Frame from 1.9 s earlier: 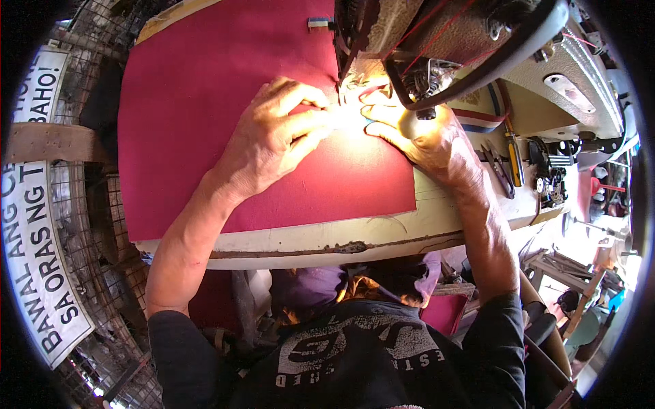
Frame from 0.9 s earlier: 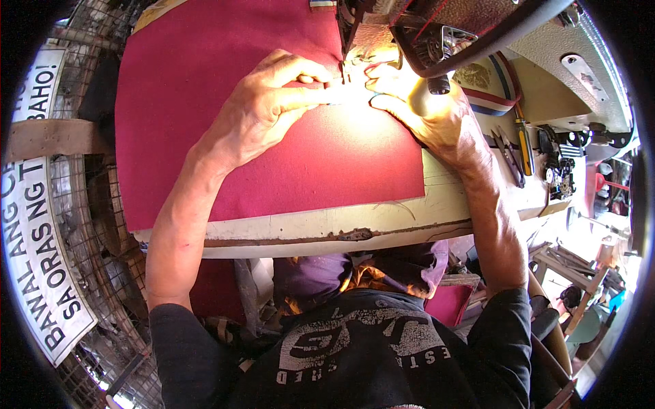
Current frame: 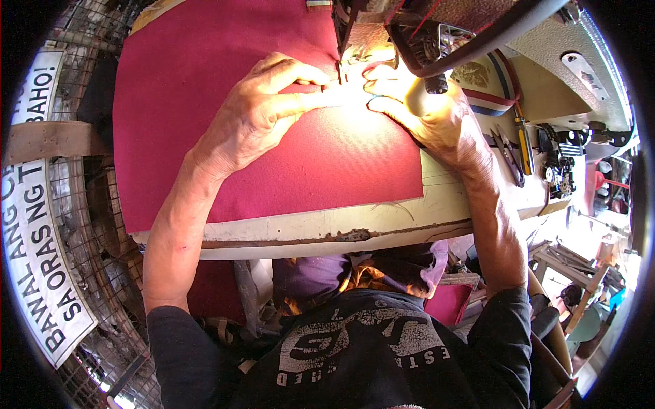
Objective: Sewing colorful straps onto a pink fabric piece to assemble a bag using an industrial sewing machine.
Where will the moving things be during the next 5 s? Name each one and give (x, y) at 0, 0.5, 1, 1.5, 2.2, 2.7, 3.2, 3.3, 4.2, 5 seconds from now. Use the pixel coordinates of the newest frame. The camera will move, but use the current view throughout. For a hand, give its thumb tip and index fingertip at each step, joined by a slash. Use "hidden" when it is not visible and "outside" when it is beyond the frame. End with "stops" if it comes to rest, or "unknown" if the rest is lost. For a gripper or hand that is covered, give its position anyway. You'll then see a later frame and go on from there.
pink fabric bag panel: (261, 110) (257, 112) (258, 107) (258, 104) (253, 96) (252, 91) (253, 82) stops
red, white and blue striped strap: (487, 102) (487, 103) (481, 99) (482, 95) (487, 95) (488, 88) (481, 82) (486, 81) (489, 79) (477, 75)
left hand: (306, 110)/(333, 96) (307, 110)/(339, 96) (307, 131)/(332, 104) (312, 134)/(331, 99) (312, 139)/(336, 96) (309, 129)/(333, 90) (306, 125)/(330, 86) (306, 121)/(333, 83) (305, 115)/(335, 75) (310, 116)/(330, 77)
right hand: (386, 107)/(390, 103) (384, 110)/(389, 102) (360, 145)/(357, 113) (362, 139)/(358, 102) (367, 137)/(361, 103) (367, 125)/(363, 97) (480, 162)/(483, 119) (602, 161)/(600, 123) unknown

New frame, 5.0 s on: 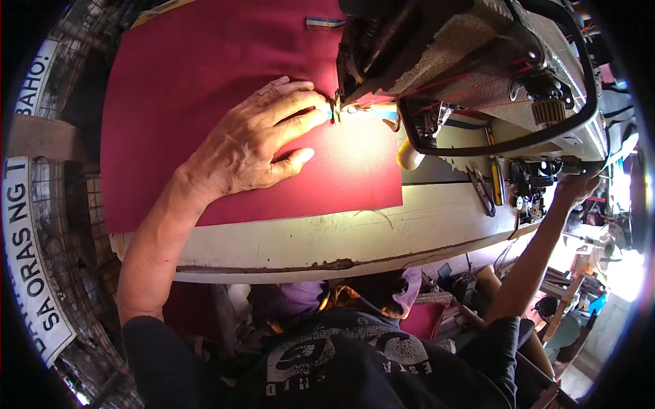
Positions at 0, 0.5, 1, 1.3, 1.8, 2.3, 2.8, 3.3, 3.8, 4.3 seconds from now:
pink fabric bag panel: (251, 110) (231, 145) (294, 215) (288, 215) (284, 206) (294, 198) (294, 182) (290, 180) (285, 179) (289, 188)
red, white and blue striped strap: (458, 121) (451, 108) outside outside outside outside outside outside outside outside
black sewing machine handwheel: (603, 148) (603, 152) (603, 152) (603, 152) (603, 152) (603, 152) (603, 152) (598, 123) (597, 125) (597, 143)
left hand: (300, 150)/(323, 115) (319, 155)/(326, 116) (332, 168)/(335, 144) (319, 165)/(326, 141) (301, 154)/(324, 126) (312, 167)/(323, 127) (313, 158)/(330, 118) (317, 154)/(329, 115) (318, 146)/(326, 110) (320, 146)/(327, 108)
right hand: (597, 166)/(592, 161) (577, 159)/(572, 155) (383, 212)/(385, 196) (339, 169)/(341, 135) (335, 174)/(339, 135) (338, 187)/(340, 149) (618, 108)/(616, 97) (593, 81)/(586, 85) (589, 94)/(584, 79) (605, 131)/(602, 120)

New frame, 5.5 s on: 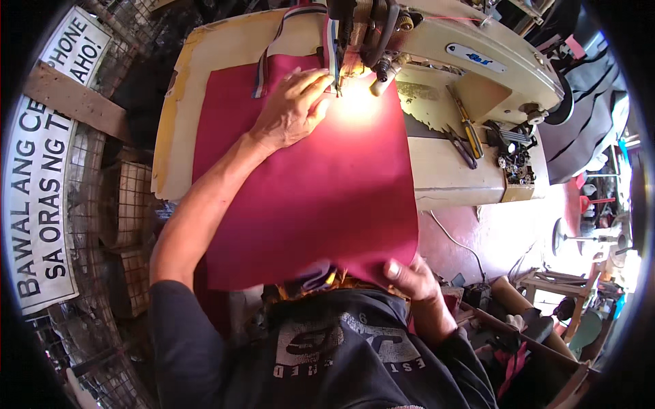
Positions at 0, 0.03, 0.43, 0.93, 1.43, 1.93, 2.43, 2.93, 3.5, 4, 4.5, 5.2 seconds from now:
pink fabric bag panel: (309, 176) (309, 172) (302, 137) (299, 140) (300, 115) (320, 148) (356, 150) (355, 143) (355, 138) stops
red, white and blue striped strap: (299, 10) (299, 9) (303, 6) (304, 7) (304, 5) (221, 53) (198, 117) (196, 132) (196, 136) (197, 133) (199, 130) (198, 125)
left hand: (326, 100)/(331, 75) (325, 95)/(328, 72) (265, 182)/(278, 126) (267, 218)/(271, 179) (265, 134)/(267, 118) (319, 170)/(334, 160) (321, 124)/(334, 104) (325, 135)/(335, 101) (326, 137)/(331, 99) (322, 131)/(319, 93) (329, 134)/(335, 104) (329, 125)/(336, 97)
right hand: (383, 266)/(359, 247) (389, 253)/(360, 234) (392, 150)/(361, 141) (352, 207)/(343, 173) (357, 152)/(356, 125) (315, 231)/(331, 187) (420, 204)/(423, 175) (405, 144)/(409, 114) (362, 134)/(354, 108) (351, 135)/(348, 106) (351, 137)/(346, 103) (572, 63)/(568, 51)

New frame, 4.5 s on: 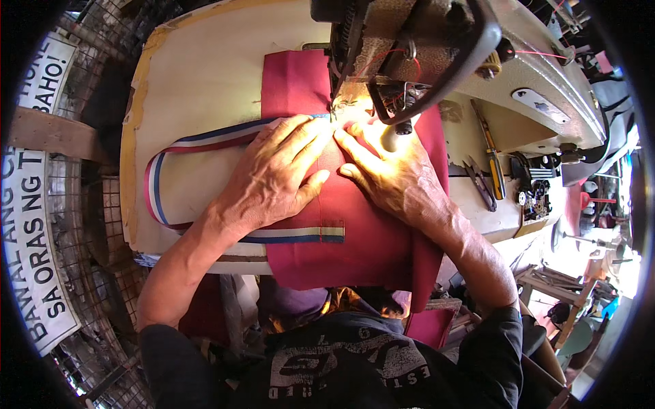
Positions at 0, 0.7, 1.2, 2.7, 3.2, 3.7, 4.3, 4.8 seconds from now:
pink fabric bag panel: (350, 174) (356, 173) (367, 172) (369, 178) (371, 173) (337, 110) (331, 122) (338, 113)
red, white and blue striped strap: (154, 187) (153, 178) (155, 180) (153, 173) (188, 214) (367, 301) (369, 300) (377, 297)
black sewing machine handwheel: (603, 138) (603, 138) (600, 118) (603, 142) (604, 137) stops
left hand: (320, 171)/(327, 132) (320, 159)/(328, 121) (322, 156)/(327, 117) (321, 141)/(328, 104) (312, 78)/(320, 56) (291, 154)/(267, 104) (325, 159)/(323, 108) (319, 158)/(326, 126)
right hand: (348, 175)/(343, 131) (612, 95)/(608, 78) (589, 83)/(586, 68) (601, 155)/(605, 147) (476, 250)/(496, 226) (455, 94)/(454, 74) (377, 165)/(374, 148) (386, 169)/(386, 150)

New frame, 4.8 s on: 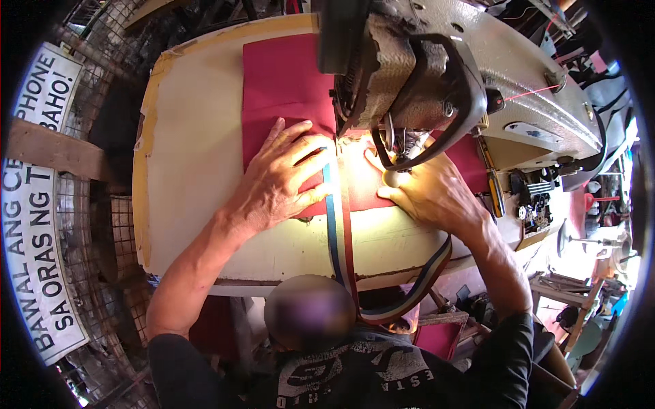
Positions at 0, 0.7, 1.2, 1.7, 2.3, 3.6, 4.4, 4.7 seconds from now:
pink fabric bag panel: (343, 143) (340, 137) (340, 137) (338, 139) (335, 140) (292, 165) (290, 154) (289, 152)
red, white and blue striped strap: (384, 315) (380, 300) (380, 297) (377, 298) (376, 297) (460, 157) stops
left hand: (326, 187)/(332, 157) (326, 178)/(331, 145) (324, 178)/(331, 140) (326, 183)/(331, 139) (326, 182)/(329, 137) (331, 195)/(325, 149) (330, 195)/(332, 154) (331, 198)/(332, 156)
right hand: (390, 195)/(389, 177) (597, 95)/(597, 84) (593, 108)/(588, 92) (609, 133)/(609, 119) (605, 134)/(604, 121) (522, 203)/(537, 188) (520, 204)/(524, 189) (519, 205)/(524, 190)

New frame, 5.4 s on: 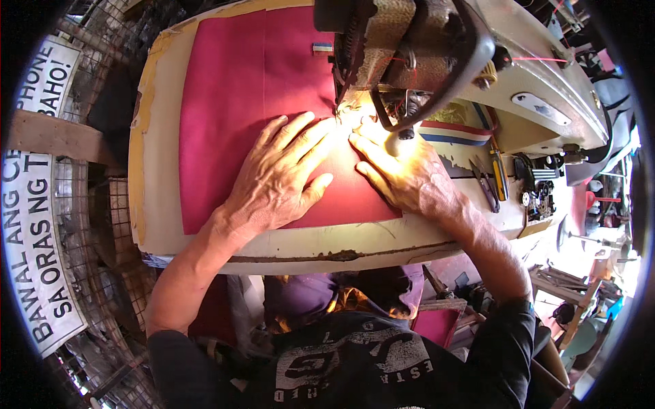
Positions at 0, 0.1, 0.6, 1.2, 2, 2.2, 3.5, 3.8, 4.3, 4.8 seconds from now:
pink fabric bag panel: (287, 128) (287, 126) (284, 112) (285, 110) (286, 112) (285, 111) (284, 111) (288, 113) (222, 93) (197, 166)
red, white and blue striped strap: (463, 134) (463, 135) (470, 121) (468, 125) (465, 127) (466, 128) (451, 122) (461, 120) (300, 48) (285, 57)
black sewing machine handwheel: (604, 141) (604, 141) (604, 141) (603, 126) (607, 138) (607, 138) (607, 138) (608, 137) (601, 133) (600, 142)
left hand: (326, 176)/(330, 136) (327, 177)/(330, 135) (322, 165)/(330, 120) (323, 160)/(331, 115) (321, 161)/(330, 115) (321, 161)/(330, 115) (325, 159)/(329, 110) (325, 157)/(327, 108) (267, 106)/(257, 71) (227, 182)/(220, 146)
right hand: (363, 169)/(363, 147) (367, 171)/(368, 152) (444, 191)/(449, 152) (598, 102)/(592, 84) (504, 190)/(530, 173) (503, 193)/(529, 175) (585, 166)/(587, 159) (609, 143)/(607, 132) (592, 97)/(587, 81) (604, 110)/(602, 102)

